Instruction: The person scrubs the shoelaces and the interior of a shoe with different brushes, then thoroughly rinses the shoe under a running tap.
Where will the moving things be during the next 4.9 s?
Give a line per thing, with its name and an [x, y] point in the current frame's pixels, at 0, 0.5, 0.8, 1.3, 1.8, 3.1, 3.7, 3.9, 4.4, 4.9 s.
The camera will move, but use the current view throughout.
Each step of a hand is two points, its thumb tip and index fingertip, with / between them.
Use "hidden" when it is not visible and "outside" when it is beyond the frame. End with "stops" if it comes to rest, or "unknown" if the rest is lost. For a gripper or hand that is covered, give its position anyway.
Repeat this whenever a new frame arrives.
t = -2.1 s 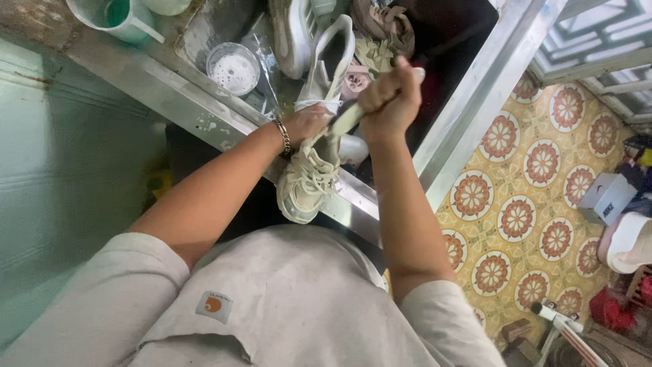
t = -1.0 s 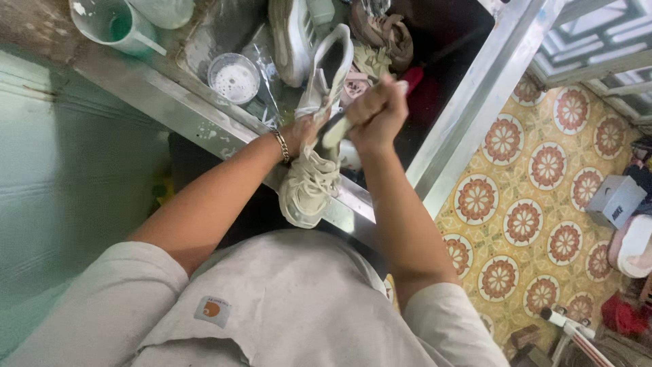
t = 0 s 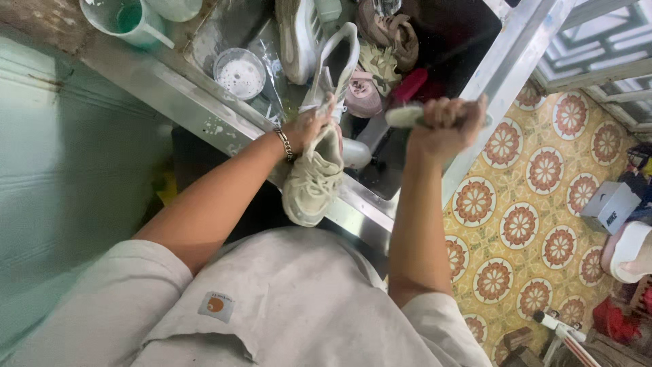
cream lace-up sneaker: [314, 181] [329, 154] [320, 154] [317, 157] [311, 156] [297, 167] [289, 165] [286, 173] [282, 176] [277, 179]
white brush with black bristles: [423, 116] [426, 180] [400, 163] [369, 163] [365, 157] [365, 159] [380, 162] [369, 165] [351, 171] [376, 170]
left hand: [351, 121]/[341, 102] [312, 140]/[333, 118] [289, 148]/[300, 141] [300, 168]/[305, 168] [315, 169]/[305, 164] [310, 204]/[316, 187] [299, 186]/[310, 169] [270, 201]/[253, 172] [270, 150]/[267, 145] [259, 163]/[247, 161]
right hand: [477, 101]/[456, 121] [457, 187]/[453, 187] [413, 183]/[416, 192] [366, 183]/[372, 157] [364, 169]/[363, 158] [338, 157]/[340, 140] [343, 157]/[356, 173] [334, 169]/[338, 168] [321, 173]/[324, 173] [336, 178]/[355, 185]

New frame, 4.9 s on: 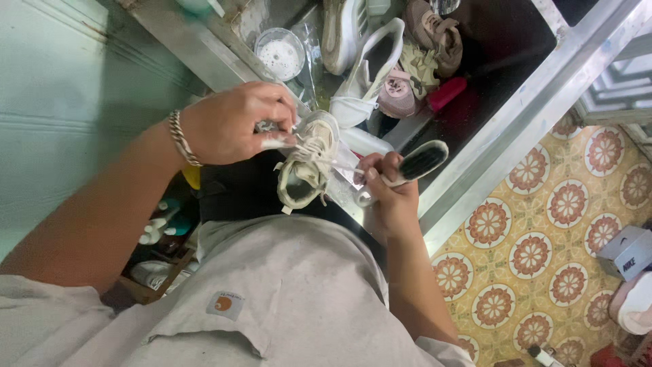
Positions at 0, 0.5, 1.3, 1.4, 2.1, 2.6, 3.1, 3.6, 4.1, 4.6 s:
white brush with black bristles: [410, 168] [382, 148] [383, 147] [384, 145] [365, 161] [383, 138] [379, 170] [390, 197] [390, 166] [333, 149]
left hand: [294, 142]/[283, 138] [310, 119]/[302, 122] [328, 139]/[337, 140] [323, 141]/[330, 132] [316, 139]/[316, 120] [316, 133]/[302, 125] [309, 138]/[295, 125] [286, 132]/[266, 121] [281, 160]/[264, 160] [316, 165]/[316, 170]
right hand: [367, 170]/[386, 180] [366, 145]/[373, 155] [324, 141]/[358, 156] [325, 138]/[359, 152] [316, 145]/[339, 158] [322, 155]/[359, 151] [310, 163]/[349, 174] [342, 164]/[347, 168] [352, 165]/[369, 176] [338, 160]/[340, 146]

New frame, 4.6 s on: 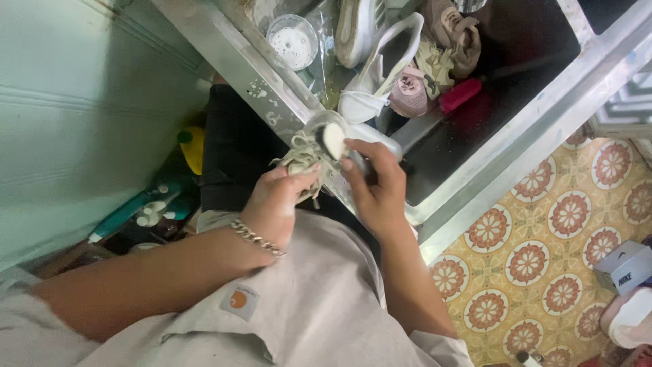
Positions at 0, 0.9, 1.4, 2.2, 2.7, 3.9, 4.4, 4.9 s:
cream lace-up sneaker: [309, 155] [347, 140] [354, 141] [361, 140] [353, 143] [292, 81] [296, 88] [351, 134]
white brush with black bristles: [342, 150] [385, 148] [382, 154] [367, 167] [385, 153] [306, 42] [363, 46] [400, 143]
left hand: [324, 165]/[323, 170] [361, 156]/[354, 151] [365, 148]/[357, 144] [348, 155]/[353, 142] [335, 160]/[350, 137] [300, 107]/[293, 81] [313, 89]/[306, 84] [365, 148]/[356, 137]
right hand: [346, 162]/[350, 147] [384, 160]/[387, 147] [377, 161]/[383, 159] [369, 165]/[377, 162] [385, 156]/[391, 154] [307, 56]/[306, 43] [370, 81]/[373, 52] [392, 152]/[401, 144]

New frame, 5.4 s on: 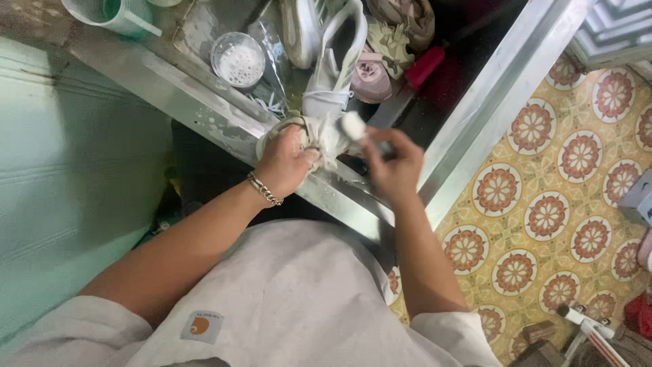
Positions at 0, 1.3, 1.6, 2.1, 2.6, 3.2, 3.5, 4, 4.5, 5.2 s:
white brush with black bristles: [363, 135] [348, 142] [352, 140] [338, 148] [323, 158] [342, 154] [341, 153] [313, 164] [350, 141] [334, 157]
left hand: [315, 151]/[316, 136] [319, 145]/[315, 130] [320, 149]/[318, 136] [311, 156]/[313, 140] [306, 153]/[310, 139] [301, 160]/[310, 141] [300, 159]/[306, 138] [303, 153]/[305, 137] [318, 157]/[315, 145] [312, 156]/[309, 139]
right hand: [359, 145]/[366, 140] [345, 150]/[352, 148] [346, 152]/[352, 152] [333, 156]/[342, 155] [326, 158]/[334, 153] [336, 158]/[346, 154] [335, 157]/[346, 152] [315, 164]/[329, 158] [341, 148]/[351, 147] [328, 163]/[340, 157]

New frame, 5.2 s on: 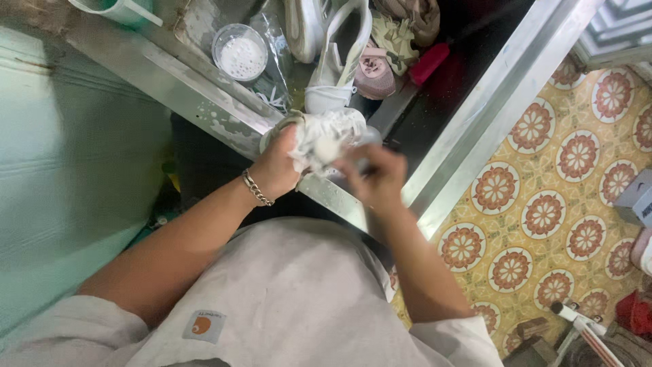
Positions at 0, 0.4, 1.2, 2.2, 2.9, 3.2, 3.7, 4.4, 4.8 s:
cream lace-up sneaker: [318, 139] [317, 139] [308, 134] [282, 153] [322, 136] [323, 140] [324, 135] [359, 115] [419, 69]
white brush with black bristles: [338, 154] [346, 145] [394, 125] [344, 162] [355, 161] [357, 158] [363, 154] [415, 102] hidden
left hand: [314, 152]/[312, 135] [324, 152]/[319, 134] [316, 182]/[312, 173] [329, 198]/[312, 168] [311, 175]/[318, 158] [321, 176]/[322, 157] [317, 175]/[322, 158] [342, 163]/[342, 136] [380, 100]/[387, 75]
right hand: [331, 160]/[344, 154] [337, 156]/[348, 153] [400, 130]/[389, 133] [340, 188]/[344, 164] [344, 170]/[350, 160] [343, 168]/[354, 167] [348, 166]/[355, 160] [415, 106]/[396, 101] [453, 70]/[420, 42]

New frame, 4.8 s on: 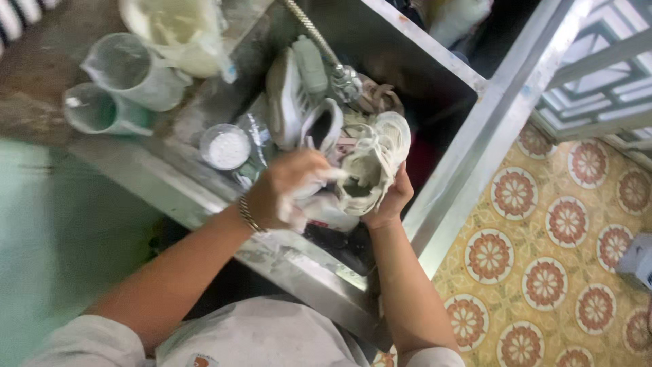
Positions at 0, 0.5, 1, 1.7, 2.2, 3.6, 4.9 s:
cream lace-up sneaker: [375, 163] [379, 154] [375, 145] [360, 150] [351, 155] [351, 157] [367, 134]
white brush with black bristles: hidden hidden hidden [393, 135] [380, 128] [383, 130] [402, 135]
left hand: [331, 198]/[337, 177] [273, 8]/outside outside [330, 136]/[335, 109] [361, 132]/[361, 125] [359, 143]/[360, 121] [336, 145]/[335, 118]
right hand: [404, 164]/[374, 141] [407, 163]/[395, 152] [395, 135]/[376, 122] [371, 150]/[371, 141] [365, 144]/[356, 135] [373, 154]/[366, 137] [381, 134]/[384, 139]

